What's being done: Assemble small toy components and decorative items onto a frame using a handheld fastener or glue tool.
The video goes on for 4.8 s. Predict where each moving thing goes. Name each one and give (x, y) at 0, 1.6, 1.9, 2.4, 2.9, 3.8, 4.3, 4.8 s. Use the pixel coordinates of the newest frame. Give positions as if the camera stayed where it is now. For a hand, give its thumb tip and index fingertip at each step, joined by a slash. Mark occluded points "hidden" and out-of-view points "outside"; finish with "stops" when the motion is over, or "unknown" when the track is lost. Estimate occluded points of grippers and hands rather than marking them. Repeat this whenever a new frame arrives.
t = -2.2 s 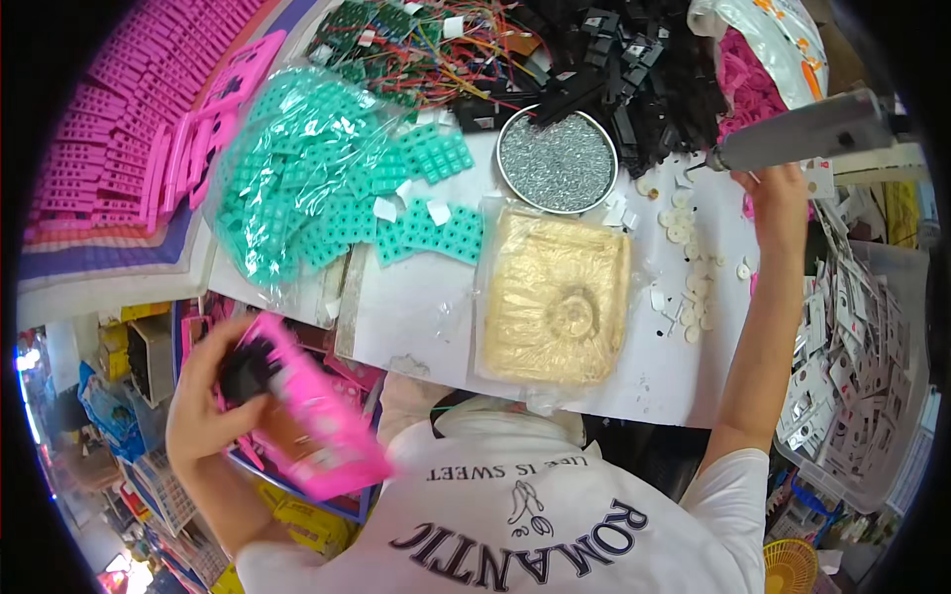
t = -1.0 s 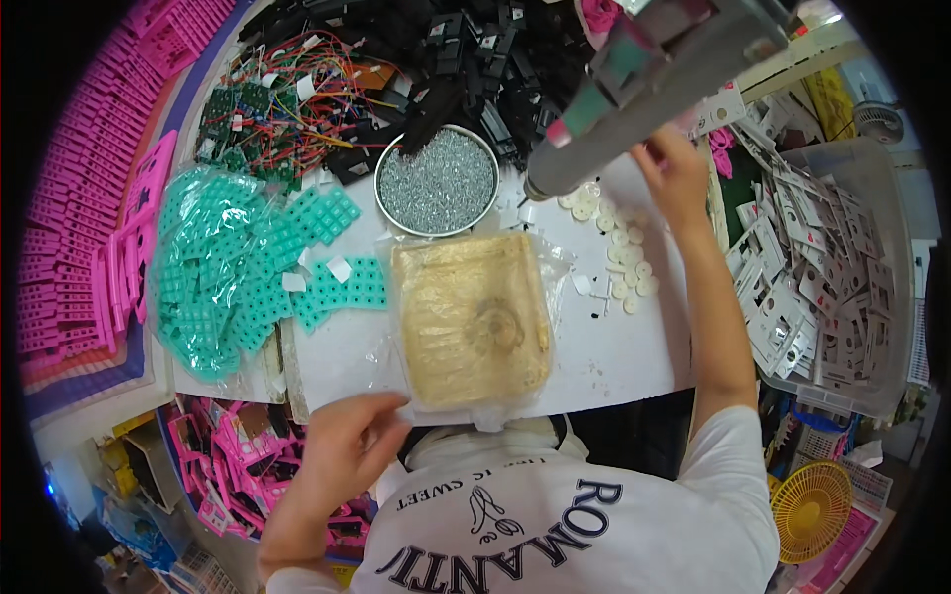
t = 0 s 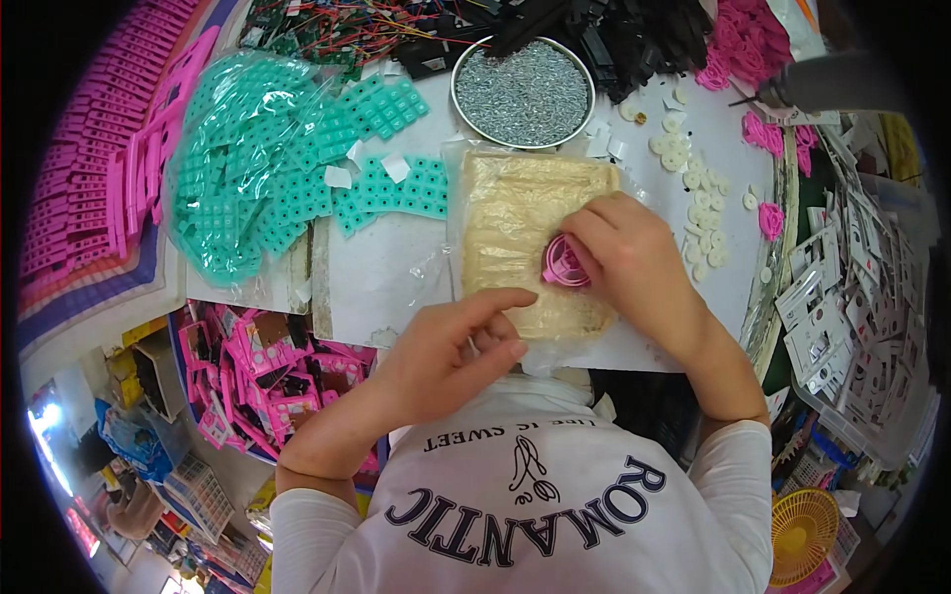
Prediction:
pink plastic toy frame: hidden (123, 78) (405, 197) (604, 232) (547, 208) (539, 213) (525, 216) (526, 218)
silver printed faceplate: hidden hidden (807, 290) (585, 236) (502, 216) (513, 239) (491, 248) (500, 244)
left hand: (514, 347)/(524, 299) (85, 162)/(88, 143) (315, 239)/(328, 189) (465, 231)/(530, 225) (477, 251)/(388, 169) (506, 288)/(412, 170) (502, 300)/(395, 184) (504, 294)/(404, 175)
right hand: (581, 253)/(572, 234) (789, 271)/(804, 248) (820, 281)/(818, 256) (528, 367)/(511, 354) (581, 255)/(596, 181) (593, 261)/(581, 188) (553, 323)/(577, 183) (551, 307)/(572, 193)

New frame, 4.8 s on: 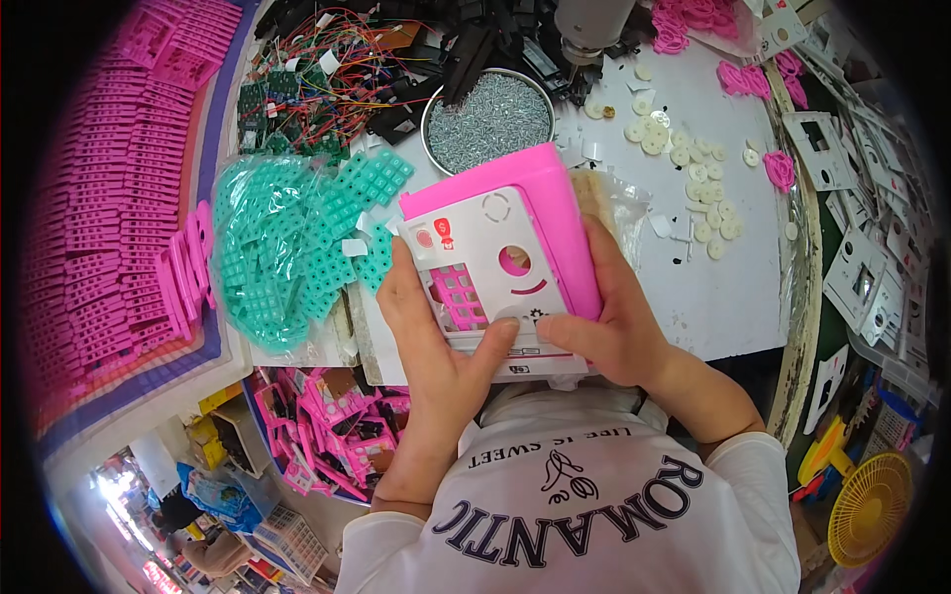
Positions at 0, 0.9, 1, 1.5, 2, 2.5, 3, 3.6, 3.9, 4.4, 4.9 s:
pink plastic toy frame: (505, 249) (488, 245) (473, 254) (463, 248) (460, 263) (484, 235) (517, 233) (506, 228) (550, 253) (543, 272) (537, 266)
silver printed faceplate: (487, 279) (467, 287) (455, 303) (448, 270) (460, 287) (485, 253) (512, 250) (499, 247) (542, 279) (534, 266) (533, 258)
left hand: (510, 320)/(394, 240) (479, 300)/(370, 227) (477, 272)/(372, 196) (460, 212)/(371, 175) (316, 214)/(372, 227) (375, 254)/(426, 258) (409, 242)/(449, 262) (402, 247)/(439, 248) (420, 242)/(438, 213) (486, 354)/(502, 338) (484, 351)/(504, 322)
right hand: (544, 326)/(539, 215) (521, 346)/(506, 227) (517, 354)/(499, 237) (518, 352)/(498, 256) (542, 365)/(522, 266) (559, 345)/(549, 241) (585, 270)/(573, 208) (577, 276)/(577, 213) (597, 261)/(602, 210) (616, 330)/(601, 297) (614, 339)/(594, 294)

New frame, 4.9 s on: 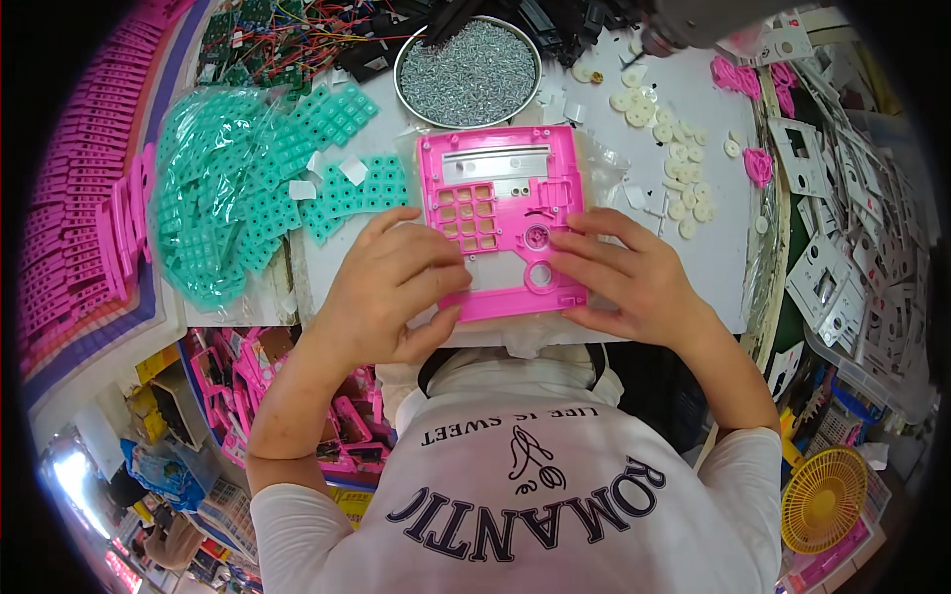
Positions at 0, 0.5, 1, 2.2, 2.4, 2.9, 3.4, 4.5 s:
silver printed faceplate: (495, 217) (496, 170) stops
small white plastic disc: hidden hidden (601, 150) (540, 238) stops
gray electric screwdriver: (706, 21) (706, 21) (706, 21) hidden hidden (756, 278) (764, 269) (735, 219)
left hand: (437, 311)/(462, 280) (499, 297)/(518, 242) (499, 290)/(513, 246) (469, 71)/(457, 77) (471, 79)/(454, 86) (534, 275)/(536, 265) (539, 272)/(537, 239) (514, 278)/(535, 248)
right hand: (577, 308)/(562, 258) (630, 152)/(623, 132) (611, 146)/(613, 138) outside unknown

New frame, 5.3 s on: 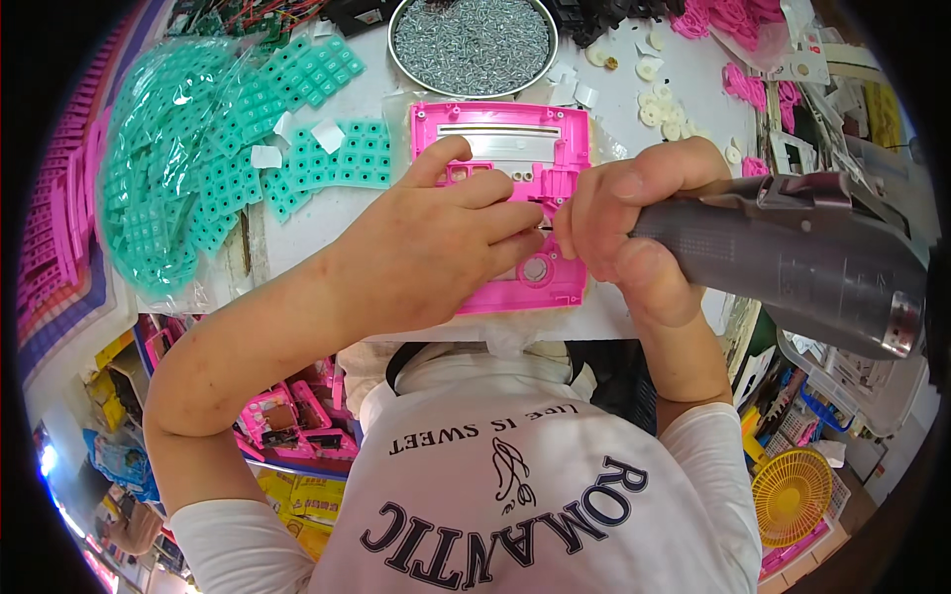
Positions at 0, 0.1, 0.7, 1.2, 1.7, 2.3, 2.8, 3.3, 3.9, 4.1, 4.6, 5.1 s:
gray electric screwdriver: (765, 249) (761, 262) (869, 296) (818, 51) hidden hidden hidden hidden hidden hidden hidden hidden
teal rubber keypad: hidden hidden hidden hidden (426, 185) (470, 197) (474, 202) (461, 201) (445, 200) stops
brown and green circuit board with wires: hidden hidden hidden hidden hidden hidden hidden hidden outside outside (422, 160) (382, 230)
left hand: (492, 260)/(521, 245) (489, 261)/(515, 248) (430, 263)/(474, 230) (296, 111)/(284, 93) (383, 188)/(377, 147) (382, 243)/(378, 204) (360, 246)/(361, 215) (362, 237)/(363, 205) outside outside (359, 240)/(378, 244) (414, 304)/(428, 246)
right hand: (607, 255)/(619, 175) (570, 250)/(597, 201) (817, 327)/(822, 136) (771, 65)/(818, 24) (592, 173)/(563, 113) (509, 189)/(490, 154) (504, 203)/(492, 167) (449, 330)/(439, 206) (460, 334)/(456, 215) (462, 335)/(456, 219) (519, 97)/(449, 81) (439, 216)/(427, 188)

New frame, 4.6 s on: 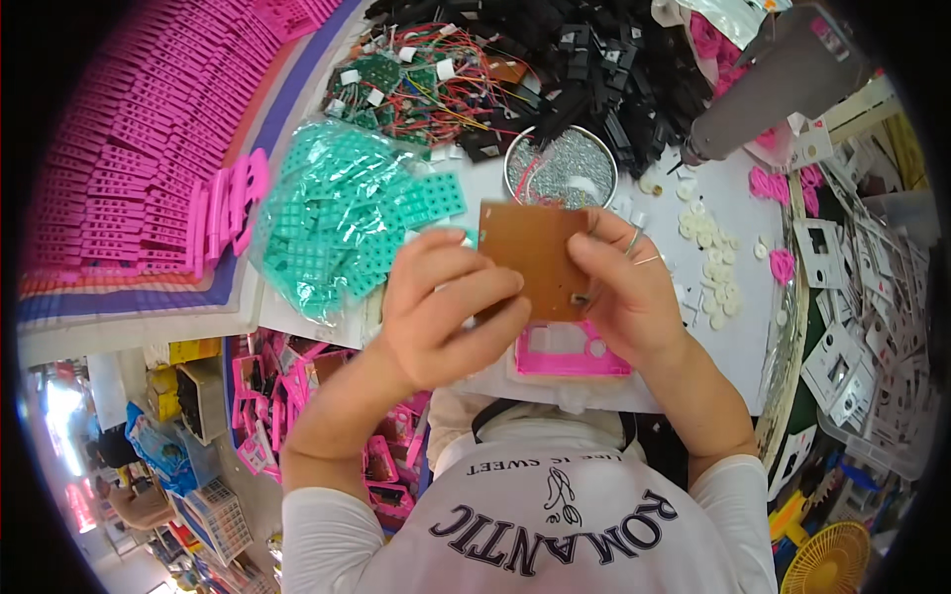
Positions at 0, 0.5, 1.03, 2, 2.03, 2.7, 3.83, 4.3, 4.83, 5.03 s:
brown and green circuit board with wires: (535, 261) (505, 299) (494, 306) (456, 323) (455, 322) (458, 329) (437, 318) (430, 347) (411, 377) (451, 354)
left hand: (493, 302)/(510, 300) (516, 352)/(530, 316) (466, 336)/(452, 279) (479, 343)/(495, 295) (479, 343)/(495, 296) (475, 359)/(489, 312) (442, 349)/(467, 319) (429, 384)/(465, 357) (450, 385)/(469, 374) (459, 374)/(478, 350)
right hand: (586, 231)/(550, 217) (542, 292)/(535, 278) (549, 310)/(545, 297) (539, 280)/(541, 291) (543, 278)/(544, 288) (547, 283)/(530, 272) (565, 306)/(552, 297) (496, 272)/(491, 268) (537, 340)/(526, 321) (642, 416)/(627, 382)

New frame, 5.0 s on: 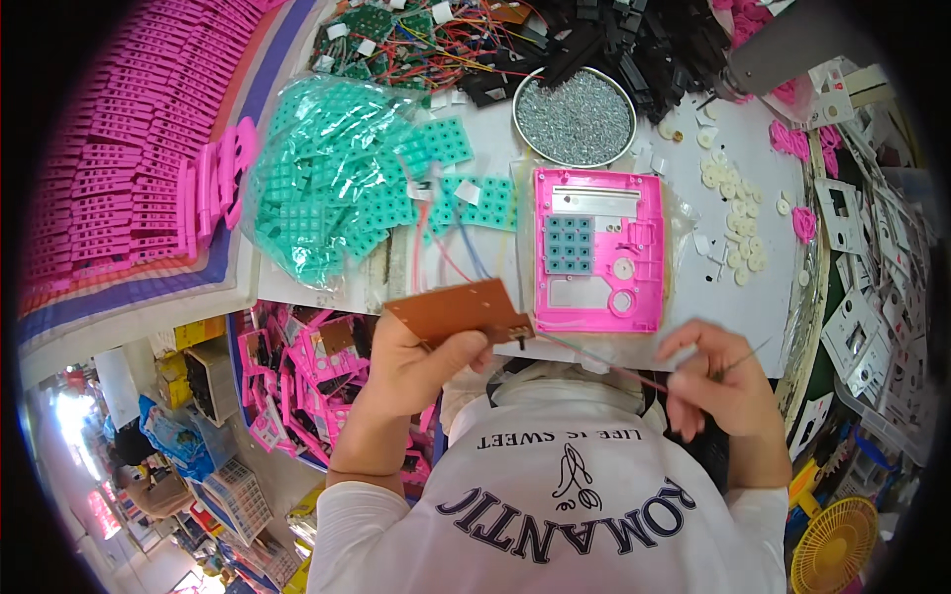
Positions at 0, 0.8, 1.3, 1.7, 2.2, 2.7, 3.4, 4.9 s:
gray electric screwdriver: (795, 45) (795, 45) (795, 45) (795, 45) (795, 45) (795, 45) (795, 45) (785, 271)
brown and green circuit board with wires: (461, 313) (582, 365) (580, 248) (574, 238) stops
left hand: (472, 335)/(490, 308) (576, 397)/(602, 367) (572, 375)/(589, 316) (561, 395)/(578, 325) (517, 332)/(516, 293) (556, 340)/(560, 269) (544, 111)/(534, 111) (598, 296)/(592, 283)
right hand: (671, 375)/(654, 338) (603, 370)/(586, 341) (587, 225)/(584, 216) (578, 220)/(581, 202) (575, 220)/(578, 203) (584, 314)/(575, 248) (571, 328)/(579, 249) (706, 315)/(707, 240)

